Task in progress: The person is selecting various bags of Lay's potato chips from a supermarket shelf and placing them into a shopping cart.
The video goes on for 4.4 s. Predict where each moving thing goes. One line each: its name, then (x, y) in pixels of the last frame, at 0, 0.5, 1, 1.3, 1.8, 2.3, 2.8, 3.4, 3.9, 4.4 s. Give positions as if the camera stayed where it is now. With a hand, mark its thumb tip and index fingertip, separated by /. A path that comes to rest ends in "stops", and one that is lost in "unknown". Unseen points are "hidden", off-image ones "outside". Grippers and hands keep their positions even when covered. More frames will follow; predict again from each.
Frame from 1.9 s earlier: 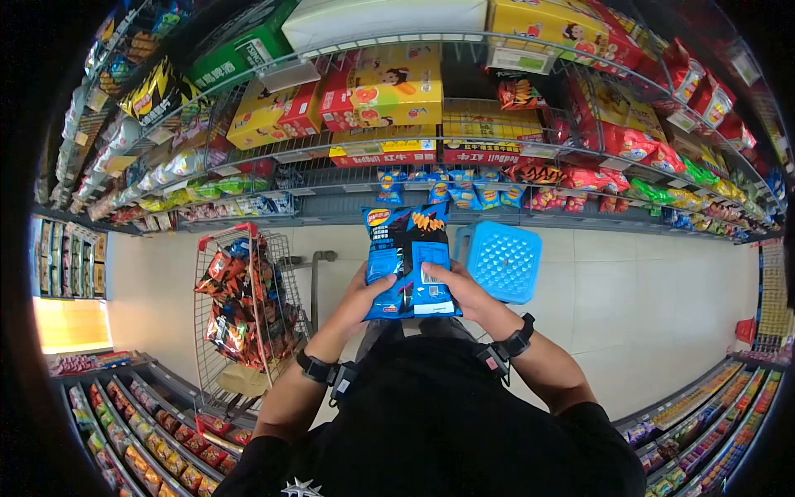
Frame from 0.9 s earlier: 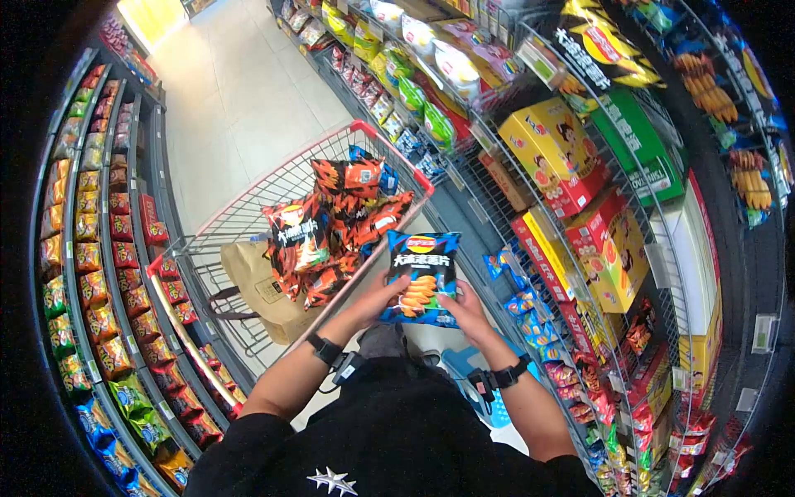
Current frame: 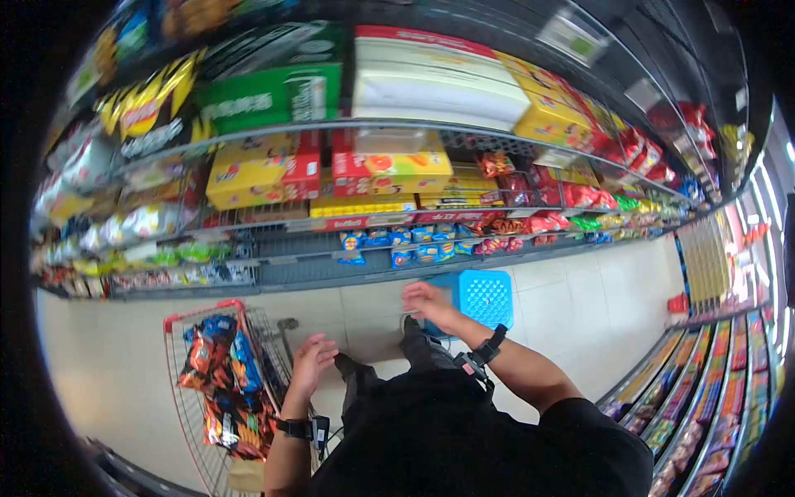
orange and black Lay's wavy chip bag: (496, 163) (494, 156) (493, 150) (495, 143) (497, 141) (533, 153) (494, 232) (379, 346) (342, 382) (354, 367)
left hand: (319, 343)/(323, 335) (499, 210)/(493, 208) (491, 162)/(485, 160) (496, 152)/(492, 160) (503, 152)/(498, 158) (535, 155)/(533, 158) (502, 264)/(499, 257) (386, 378)/(360, 349) (332, 411)/(315, 386) (326, 396)/(306, 371)
right hand: (407, 303)/(403, 290) (534, 216)/(530, 209) (561, 225)/(556, 221) (566, 218)/(562, 214) (562, 208)/(557, 205) (573, 213)/(564, 211) (521, 236)/(503, 230) (399, 360)/(391, 329) (354, 404)/(348, 372) (358, 387)/(357, 365)

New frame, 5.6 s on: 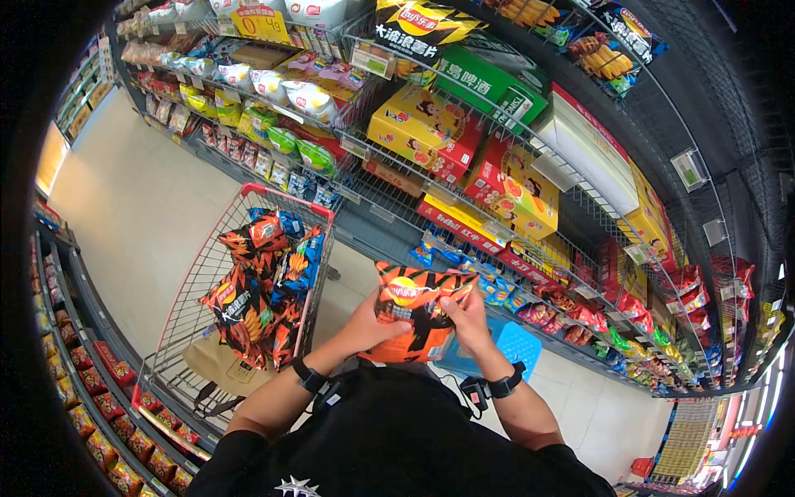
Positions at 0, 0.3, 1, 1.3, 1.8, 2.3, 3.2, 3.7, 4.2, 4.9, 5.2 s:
orange and black Lay's wavy chip bag: (416, 313) (396, 301) (311, 324) (258, 348) (247, 315) stops
orange and black Lay's wavy chip bag: (558, 298) (558, 298) (558, 298) (558, 298) (558, 298) (558, 298) (563, 270) (561, 268) (595, 333) (578, 322) (546, 302)
left hand: (410, 325)/(402, 290) (383, 287)/(390, 285) (297, 346)/(286, 334) (222, 377)/(238, 355) (325, 327)/(335, 323) (474, 295)/(474, 297) (589, 285)/(584, 274) (586, 274)/(583, 274) (640, 328)/(638, 327) (612, 341)/(611, 323) (585, 321)/(578, 321)
right hand: (443, 297)/(449, 276) (415, 300)/(405, 295) (320, 339)/(319, 305) (279, 365)/(269, 337) (393, 322)/(390, 308) (530, 319)/(528, 313) (597, 332)/(593, 330) (590, 330)/(588, 328) (632, 361)/(636, 353) (629, 357)/(623, 340) (592, 336)/(581, 317)

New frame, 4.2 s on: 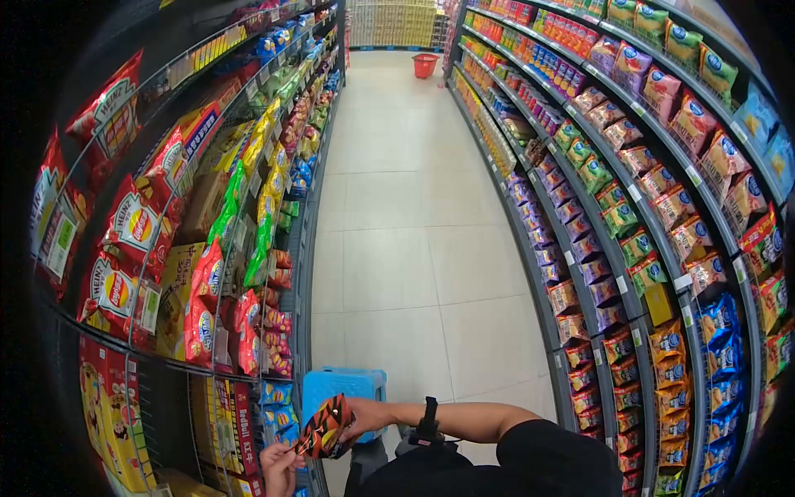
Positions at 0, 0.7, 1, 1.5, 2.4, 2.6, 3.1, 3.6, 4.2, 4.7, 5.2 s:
orange and black Lay's wavy chip bag: (324, 429) outside outside outside outside outside outside outside outside hidden hidden
left hand: (289, 449)/(289, 449) outside outside outside outside outside outside outside outside outside outside
right hand: (343, 438)/(323, 407) outside/(328, 482) outside outside outside outside outside outside unknown

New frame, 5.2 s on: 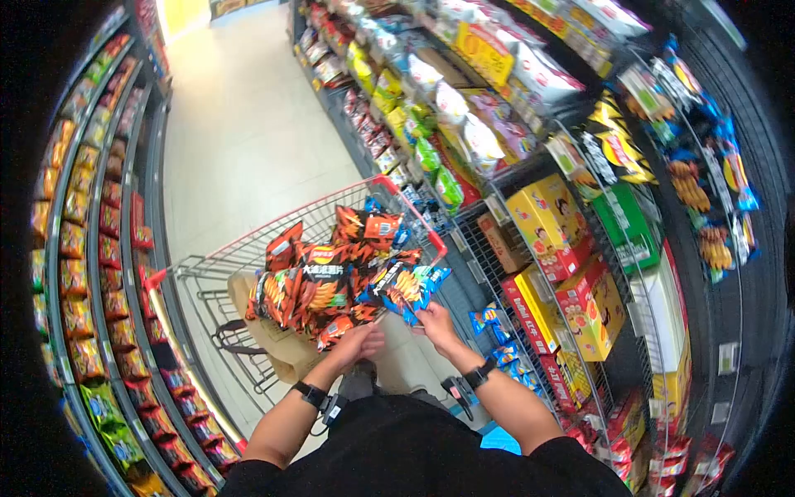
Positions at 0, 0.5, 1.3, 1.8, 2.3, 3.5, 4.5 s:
blue Lay's wavy chip bag: (407, 286) (531, 359) (614, 418) (613, 424) (622, 408) (594, 408) (574, 346)
left hand: (370, 323)/(380, 329) (492, 338)/(486, 320) (599, 409)/(603, 382) (601, 400)/(599, 386) (603, 418)/(612, 403) (600, 388)/(587, 378) (569, 343)/(564, 317)
right hand: (415, 312)/(412, 309) (505, 403)/(500, 398) (607, 412)/(603, 396) (612, 416)/(606, 404) (622, 406)/(616, 394) (609, 408)/(595, 393) (585, 356)/(589, 339)

